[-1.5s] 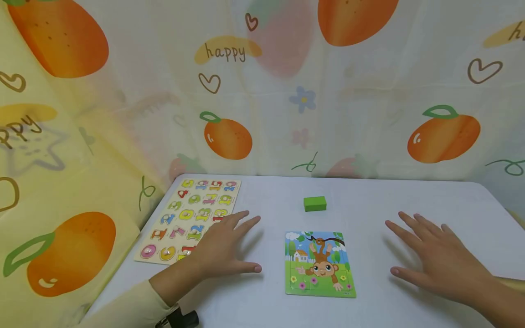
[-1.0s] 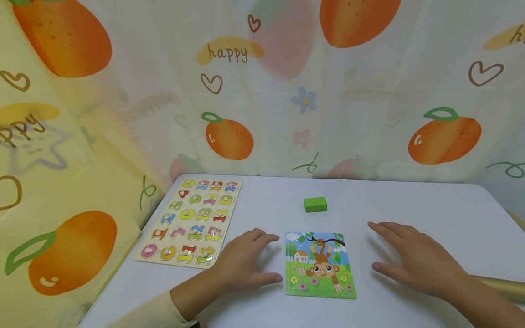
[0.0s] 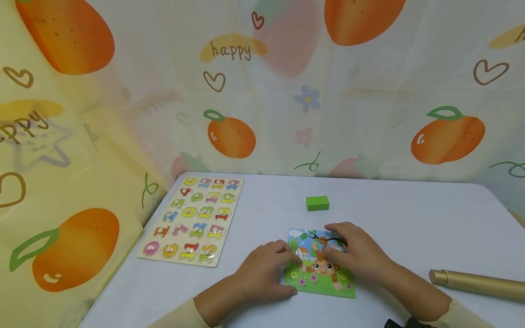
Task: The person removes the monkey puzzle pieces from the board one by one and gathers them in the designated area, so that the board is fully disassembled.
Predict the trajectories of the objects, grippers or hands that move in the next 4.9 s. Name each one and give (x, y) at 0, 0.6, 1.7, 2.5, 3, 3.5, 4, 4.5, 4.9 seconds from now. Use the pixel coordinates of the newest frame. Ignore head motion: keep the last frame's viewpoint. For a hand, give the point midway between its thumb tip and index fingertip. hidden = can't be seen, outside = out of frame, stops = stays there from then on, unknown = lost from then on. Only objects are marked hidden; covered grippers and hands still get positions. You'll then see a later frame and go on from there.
monkey puzzle board: (320, 262) (310, 260) stops
puzzle piece with cloud and treetop: (299, 241) (299, 241) (299, 241) (288, 239) stops
left hand: (294, 277) (286, 276) (285, 266) stops
right hand: (319, 237) (311, 236) (285, 234) (285, 235) (285, 234) (288, 235) (288, 234) (283, 231) (280, 230)

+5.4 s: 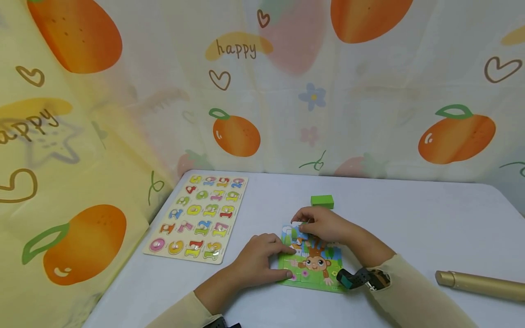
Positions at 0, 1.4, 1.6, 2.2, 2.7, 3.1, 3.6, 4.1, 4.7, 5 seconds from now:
puzzle piece with cloud and treetop: (299, 231) (358, 240) (354, 239) stops
left hand: (290, 263) (290, 263) (290, 263) (290, 263) (293, 259) (298, 259) stops
right hand: (291, 225) (346, 234) (343, 233) (341, 231) (342, 229) (332, 224) (309, 229) (296, 233) (296, 238) (301, 238)

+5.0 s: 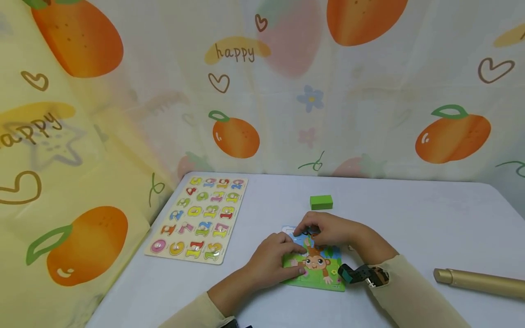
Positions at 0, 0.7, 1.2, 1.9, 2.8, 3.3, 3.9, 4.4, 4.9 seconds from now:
puzzle piece with branch and monkey tail: (308, 237) (309, 236) (309, 235) (309, 234) (308, 233) (321, 228) (355, 235) (374, 238) (375, 238)
right hand: (301, 238) (302, 240) (302, 241) (300, 236) (299, 232) (314, 229) (345, 232) (363, 235) (364, 235)

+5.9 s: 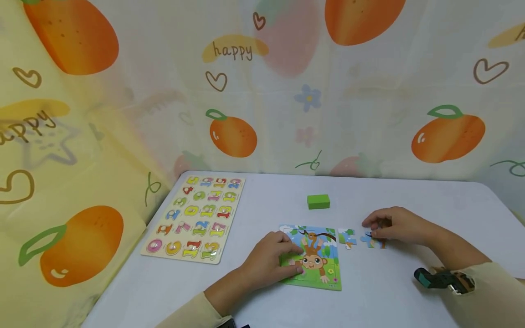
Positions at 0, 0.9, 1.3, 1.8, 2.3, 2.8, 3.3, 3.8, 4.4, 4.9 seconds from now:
puzzle piece with branch tip and leaves: (327, 238) (327, 238) (327, 238) (325, 236) (325, 236) (326, 235) (323, 234) (324, 234) (336, 231) (357, 233)
left hand: (298, 261) (316, 262) stops
right hand: (360, 230) (341, 224) (327, 227) (313, 234) (312, 242) (313, 242) (312, 234) (313, 233) (326, 230) (348, 230)

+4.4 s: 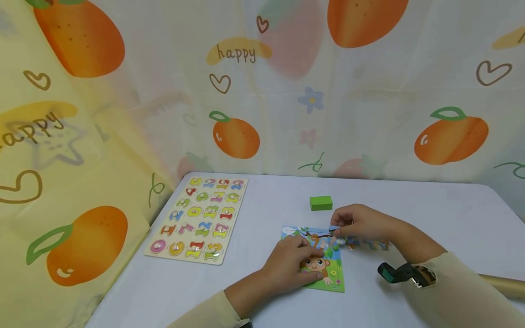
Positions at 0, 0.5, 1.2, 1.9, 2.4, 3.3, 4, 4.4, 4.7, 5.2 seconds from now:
puzzle piece with branch tip and leaves: (338, 233) (360, 235) (397, 241) (409, 244) stops
left hand: (319, 264) (319, 264) (318, 264) (318, 264) (318, 264) (309, 261) (281, 250) stops
right hand: (329, 232) (351, 232) (386, 236) (398, 238) (397, 239) (388, 235) (349, 234) (322, 237) (303, 241) (287, 249)

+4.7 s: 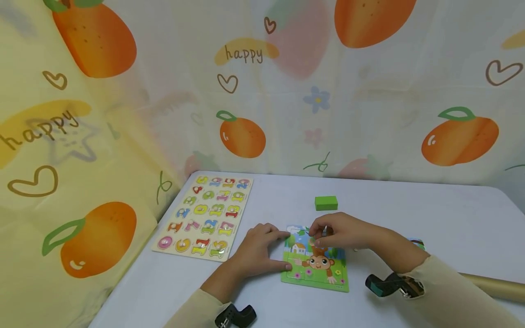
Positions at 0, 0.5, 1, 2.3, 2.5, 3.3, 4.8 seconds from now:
puzzle piece with house and fence: (296, 252) (296, 252) (298, 251) (297, 251) (297, 250) (300, 249) (358, 260)
right hand: (308, 240) (292, 247) (294, 247) (292, 247) (291, 247) (296, 241) (353, 255)

